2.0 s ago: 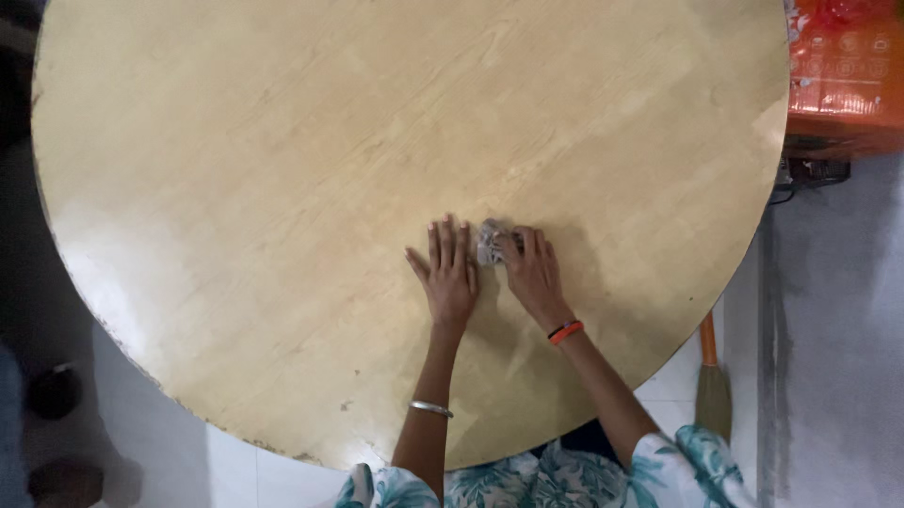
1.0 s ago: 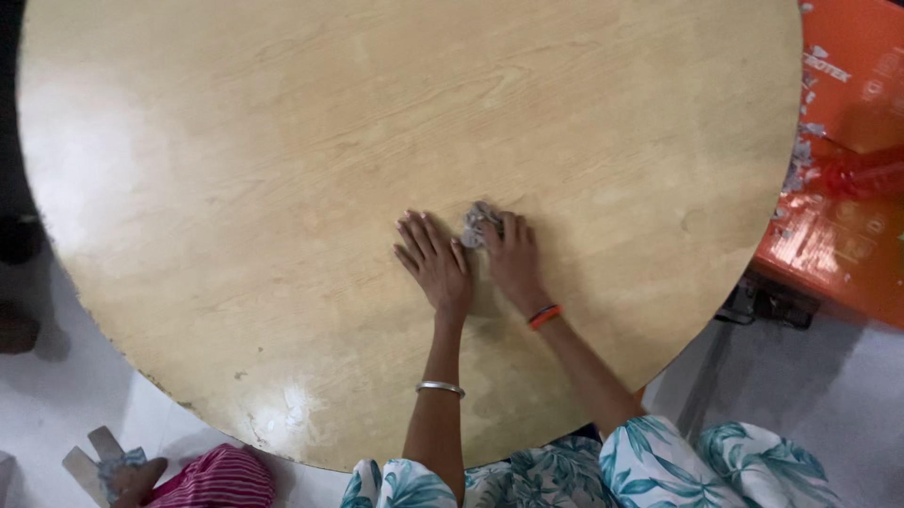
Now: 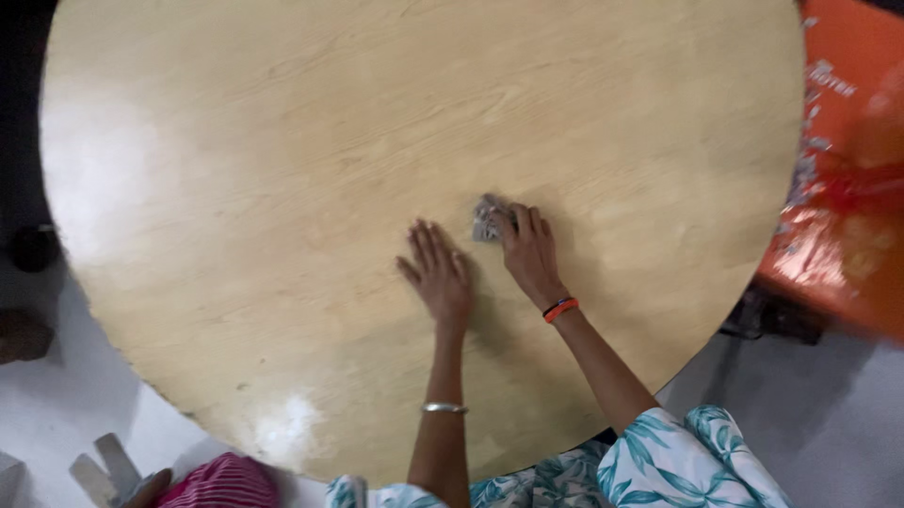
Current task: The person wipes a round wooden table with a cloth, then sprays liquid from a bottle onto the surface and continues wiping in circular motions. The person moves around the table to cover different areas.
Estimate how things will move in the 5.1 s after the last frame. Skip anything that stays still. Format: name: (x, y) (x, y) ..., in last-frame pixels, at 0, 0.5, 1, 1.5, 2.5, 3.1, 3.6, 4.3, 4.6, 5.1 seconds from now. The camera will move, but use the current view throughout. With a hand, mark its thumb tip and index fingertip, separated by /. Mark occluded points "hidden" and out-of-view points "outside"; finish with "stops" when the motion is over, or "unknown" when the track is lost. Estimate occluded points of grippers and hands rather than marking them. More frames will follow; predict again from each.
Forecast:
crumpled grey cloth: (490, 219) (654, 216) (658, 150) (651, 52) (668, 72) (692, 83) (705, 227) (686, 72) (733, 12) outside
left hand: (453, 252)/(426, 225) (579, 219)/(564, 186) (595, 201)/(578, 168) (598, 192)/(584, 154) (602, 175)/(586, 140) (608, 174)/(593, 137) (600, 186)/(588, 155) (514, 127)/(505, 93) (506, 81)/(497, 39) (540, 78)/(521, 36)
right hand: (502, 235)/(495, 214) (674, 232)/(664, 209) (673, 160)/(662, 143) (676, 60)/(658, 41) (686, 76)/(674, 56) (706, 90)/(699, 70) (710, 246)/(712, 224) (688, 95)/(691, 61) (737, 30)/outside outside

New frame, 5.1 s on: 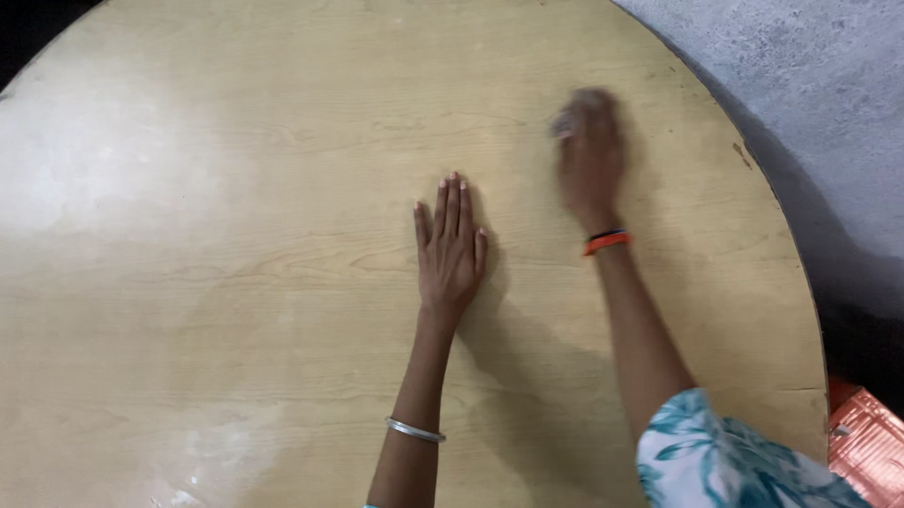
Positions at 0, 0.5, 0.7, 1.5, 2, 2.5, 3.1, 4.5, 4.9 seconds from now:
crumpled grey cloth: (575, 116) (662, 89) (673, 47) (587, 76) (463, 150) (609, 105) (673, 168) (527, 263) (736, 246)
left hand: (480, 227)/(460, 182) (484, 216)/(456, 172) (495, 204)/(464, 159) (482, 196)/(453, 157) (453, 202)/(426, 157) (489, 198)/(480, 149) (491, 220)/(487, 191) (480, 306)/(467, 266) (477, 316)/(462, 280)
right hand: (566, 132)/(570, 100) (672, 103)/(649, 87) (675, 76)/(662, 60) (595, 91)/(592, 57) (484, 167)/(462, 137) (612, 125)/(611, 86) (685, 189)/(676, 151) (556, 282)/(526, 261) (737, 276)/(744, 236)

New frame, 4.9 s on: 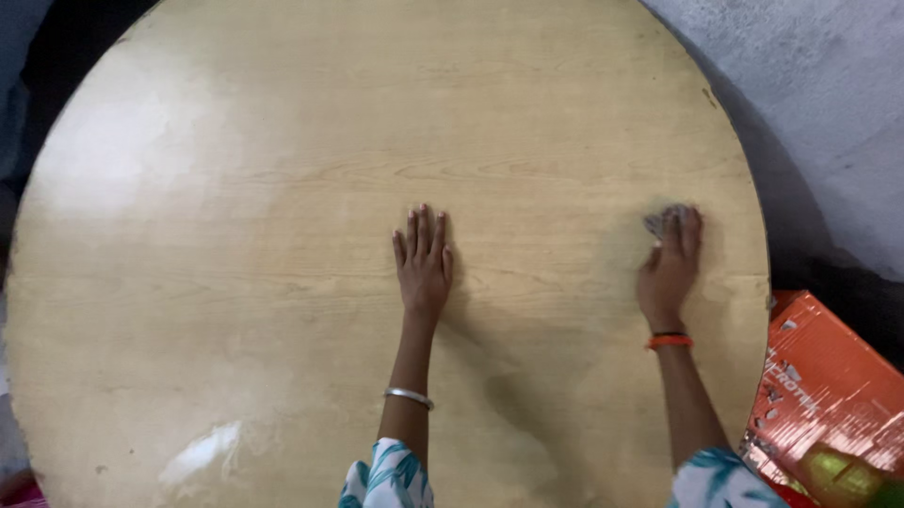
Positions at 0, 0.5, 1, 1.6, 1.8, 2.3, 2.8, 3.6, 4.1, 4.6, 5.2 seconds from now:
crumpled grey cloth: (664, 222) (556, 258) (599, 264) (701, 311) (619, 306) (593, 341) (567, 345) (630, 339) (488, 385) (527, 414) (532, 461)
left hand: (445, 245)/(439, 212) (487, 319)/(483, 283) (508, 320)/(499, 284) (455, 365)/(446, 329) (461, 367)/(453, 330) (454, 361)/(446, 327) (461, 367)/(451, 333) (445, 359)/(441, 323) (422, 406)/(415, 363) (425, 422)/(416, 380) (419, 450)/(414, 407)
right hand: (660, 247)/(671, 214) (577, 280)/(554, 260) (602, 289)/(588, 262) (702, 338)/(709, 302) (616, 336)/(607, 305) (605, 374)/(580, 349) (566, 378)/(559, 339) (617, 372)/(632, 332) (502, 420)/(498, 379) (515, 444)/(530, 408) (537, 491)/(534, 461)

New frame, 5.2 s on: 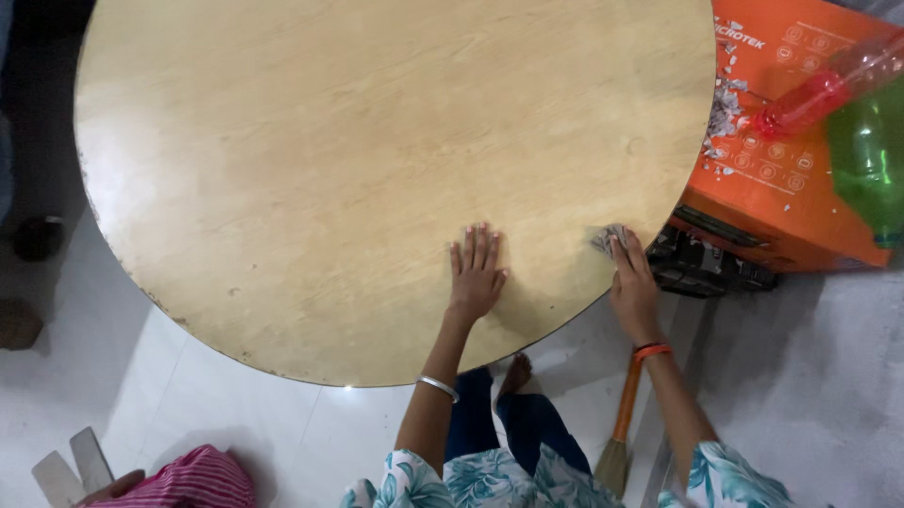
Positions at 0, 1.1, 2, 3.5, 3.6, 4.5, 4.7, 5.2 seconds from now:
crumpled grey cloth: (610, 240) (440, 187) (511, 256) (423, 323) (419, 326) (346, 298) (382, 292) (379, 311)
left hand: (506, 273)/(493, 236) (379, 247)/(365, 207) (418, 278)/(407, 233) (378, 344)/(358, 272) (372, 341)/(355, 269) (351, 334)/(357, 275) stops
right hand: (620, 268)/(612, 235) (431, 210)/(438, 178) (504, 275)/(513, 248) (416, 344)/(428, 321) (414, 345)/(427, 323) (350, 317)/(349, 292) (370, 315)/(368, 290) (371, 331)/(373, 304)

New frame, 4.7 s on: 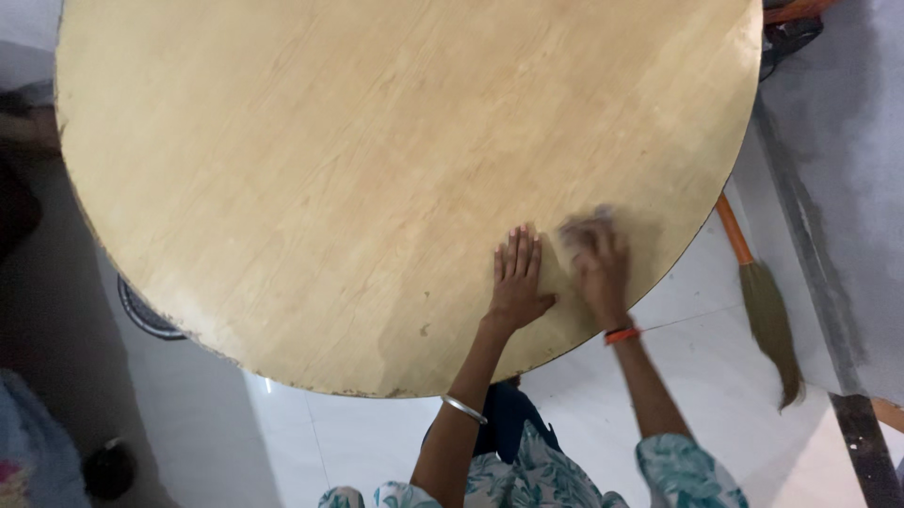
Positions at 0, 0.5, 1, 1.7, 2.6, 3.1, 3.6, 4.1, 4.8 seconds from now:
crumpled grey cloth: (585, 227) (595, 245) (651, 230) (544, 266) (346, 59) (348, 44) (374, 75) (354, 46) (399, 79)
left hand: (557, 300)/(532, 238) (563, 300)/(538, 238) (557, 302)/(533, 238) (424, 275)/(391, 223) (351, 122)/(328, 86) (354, 106)/(328, 71) (351, 101)/(330, 67) (349, 105)/(332, 72) (361, 113)/(341, 78)
right hand: (584, 257)/(571, 232) (596, 270)/(588, 241) (627, 248)/(642, 217) (532, 279)/(542, 247) (339, 76)/(345, 41) (348, 63)/(350, 29) (369, 87)/(374, 56) (358, 68)/(353, 29) (401, 102)/(403, 65)

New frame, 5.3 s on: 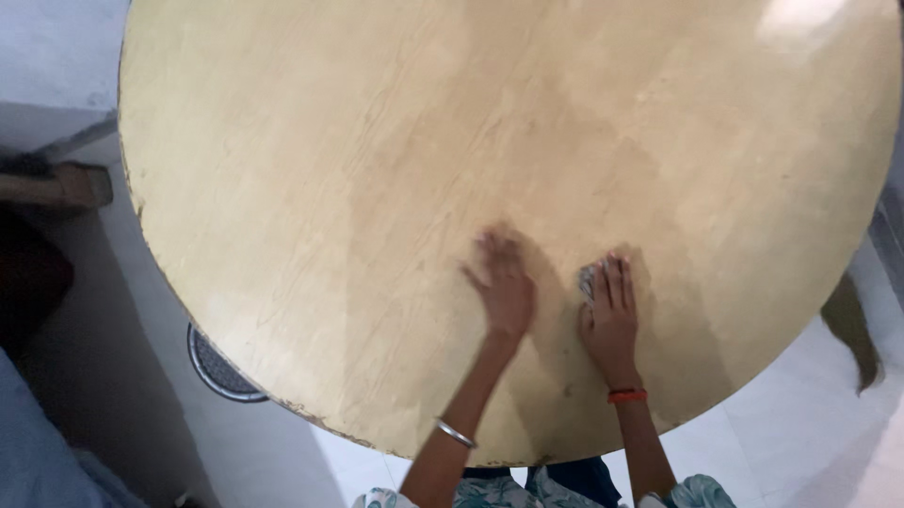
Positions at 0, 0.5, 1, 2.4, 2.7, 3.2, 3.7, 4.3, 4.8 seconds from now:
crumpled grey cloth: (592, 279) (729, 319) (764, 318) (849, 160) (847, 136) (807, 57) outside (807, 48) outside
left hand: (527, 279)/(503, 242) (645, 329)/(642, 293) (699, 333)/(680, 302) (810, 204)/(791, 174) (785, 178)/(764, 149) (805, 148)/(774, 125) (822, 112)/(788, 91) (833, 94)/(796, 75) (745, 142)/(708, 133)
right hand: (591, 302)/(598, 264) (730, 340)/(737, 306) (765, 334)/(772, 298) (850, 172)/(854, 136) (848, 151)/(847, 114) (813, 73)/(804, 38) (777, 1)/outside (817, 61)/(805, 21) (752, 3)/outside

